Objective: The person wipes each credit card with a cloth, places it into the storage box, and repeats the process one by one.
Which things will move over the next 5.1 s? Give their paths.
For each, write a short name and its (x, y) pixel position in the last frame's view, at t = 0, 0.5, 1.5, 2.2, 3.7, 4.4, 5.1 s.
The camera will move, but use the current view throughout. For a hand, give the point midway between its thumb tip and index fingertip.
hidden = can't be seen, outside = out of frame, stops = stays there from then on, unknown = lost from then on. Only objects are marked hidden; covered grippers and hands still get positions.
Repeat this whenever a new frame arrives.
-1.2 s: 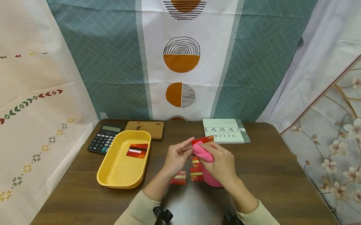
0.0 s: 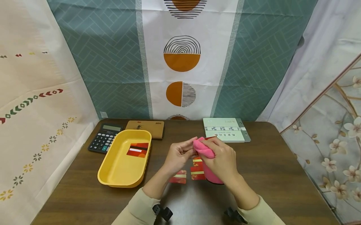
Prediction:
pink cloth: (208, 157) (209, 161) (227, 155) (219, 158) (209, 159) (207, 158) (213, 154)
red credit card: (206, 143) (204, 142) (193, 139) (194, 140) (199, 145) (205, 142) (200, 143)
left hand: (196, 144) (193, 143) (183, 141) (184, 138) (192, 146) (195, 144) (192, 143)
right hand: (198, 148) (199, 152) (224, 138) (214, 143) (199, 146) (198, 148) (204, 144)

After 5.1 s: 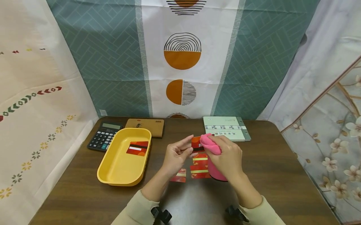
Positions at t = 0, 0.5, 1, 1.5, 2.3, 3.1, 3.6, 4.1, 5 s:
pink cloth: (213, 154) (221, 155) (226, 156) (227, 157) (224, 157) (227, 158) (229, 160) stops
red credit card: (201, 142) (194, 142) (172, 135) (145, 132) (138, 147) stops
left hand: (192, 142) (182, 140) (161, 133) (133, 131) (128, 144) (157, 137) (190, 149) (194, 152) (193, 156)
right hand: (204, 143) (216, 139) (224, 139) (225, 140) (222, 141) (226, 142) (227, 144) stops

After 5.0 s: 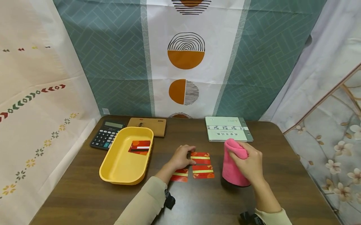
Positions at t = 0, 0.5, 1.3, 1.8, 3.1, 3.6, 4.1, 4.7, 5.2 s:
pink cloth: (232, 162) (233, 163) (223, 164) (219, 160) (220, 159) (211, 163) (221, 160) (208, 162) (208, 161)
red credit card: (200, 158) (197, 159) (200, 147) (205, 146) (205, 146) (203, 149) (204, 146) (206, 145) (208, 147)
left hand: (195, 156) (193, 159) (191, 143) (196, 144) (196, 145) (199, 148) (196, 145) stops
right hand: (231, 146) (231, 147) (219, 149) (216, 144) (218, 143) (205, 149) (218, 143) (205, 149) (201, 149)

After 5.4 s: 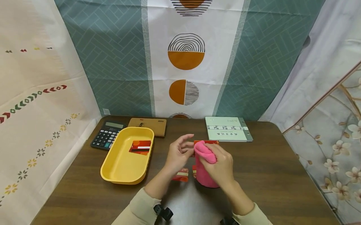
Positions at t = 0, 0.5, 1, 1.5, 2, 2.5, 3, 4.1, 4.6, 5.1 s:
pink cloth: (205, 162) (226, 156) (227, 156) (217, 158) (209, 159) (208, 159) (209, 162) (211, 158) (215, 159) (229, 159)
red credit card: (206, 147) (200, 143) (198, 140) (201, 143) (207, 145) (207, 143) (208, 142) (211, 144) (207, 145) (192, 142)
left hand: (194, 143) (190, 144) (187, 141) (191, 142) (197, 145) (196, 143) (196, 143) (199, 144) (197, 145) (180, 140)
right hand: (200, 150) (227, 139) (228, 139) (215, 142) (203, 146) (201, 149) (205, 150) (207, 145) (211, 147) (228, 144)

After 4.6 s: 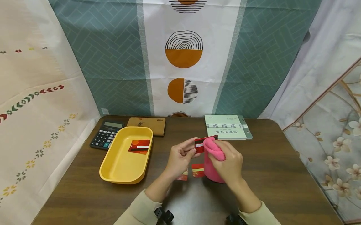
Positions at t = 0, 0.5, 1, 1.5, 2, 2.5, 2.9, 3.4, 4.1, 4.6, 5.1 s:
pink cloth: (213, 158) (227, 158) (228, 159) stops
red credit card: (205, 144) (190, 141) (166, 137) (141, 132) (139, 144) stops
red credit card: (182, 175) (182, 175) (182, 175) (182, 175) (182, 175) (182, 175) (182, 175) (182, 175) (182, 175) (171, 175) (173, 176)
left hand: (196, 144) (178, 139) (153, 133) (129, 132) (127, 141) (128, 143) (146, 140) (172, 158) (172, 170) stops
right hand: (210, 146) (227, 143) (228, 144) (229, 145) stops

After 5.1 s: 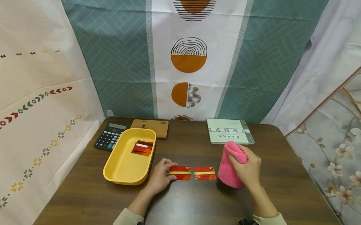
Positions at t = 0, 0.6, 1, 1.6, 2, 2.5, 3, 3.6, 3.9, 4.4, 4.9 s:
pink cloth: (231, 164) (225, 162) (214, 160) (206, 158) (207, 162) (205, 161) (210, 161) (216, 162) (224, 163) (227, 163) (219, 162)
red credit card: (180, 173) (186, 152) (196, 148) (204, 144) (201, 147) (206, 147) (202, 150) (201, 150) (200, 151) (197, 147) (199, 144)
left hand: (176, 172) (178, 150) (189, 144) (195, 144) (191, 146) (195, 147) (194, 149) (192, 149) (189, 149) (187, 148) (189, 142)
right hand: (230, 150) (222, 148) (210, 146) (198, 146) (202, 149) (199, 150) (204, 147) (212, 149) (223, 147) (228, 146) (216, 145)

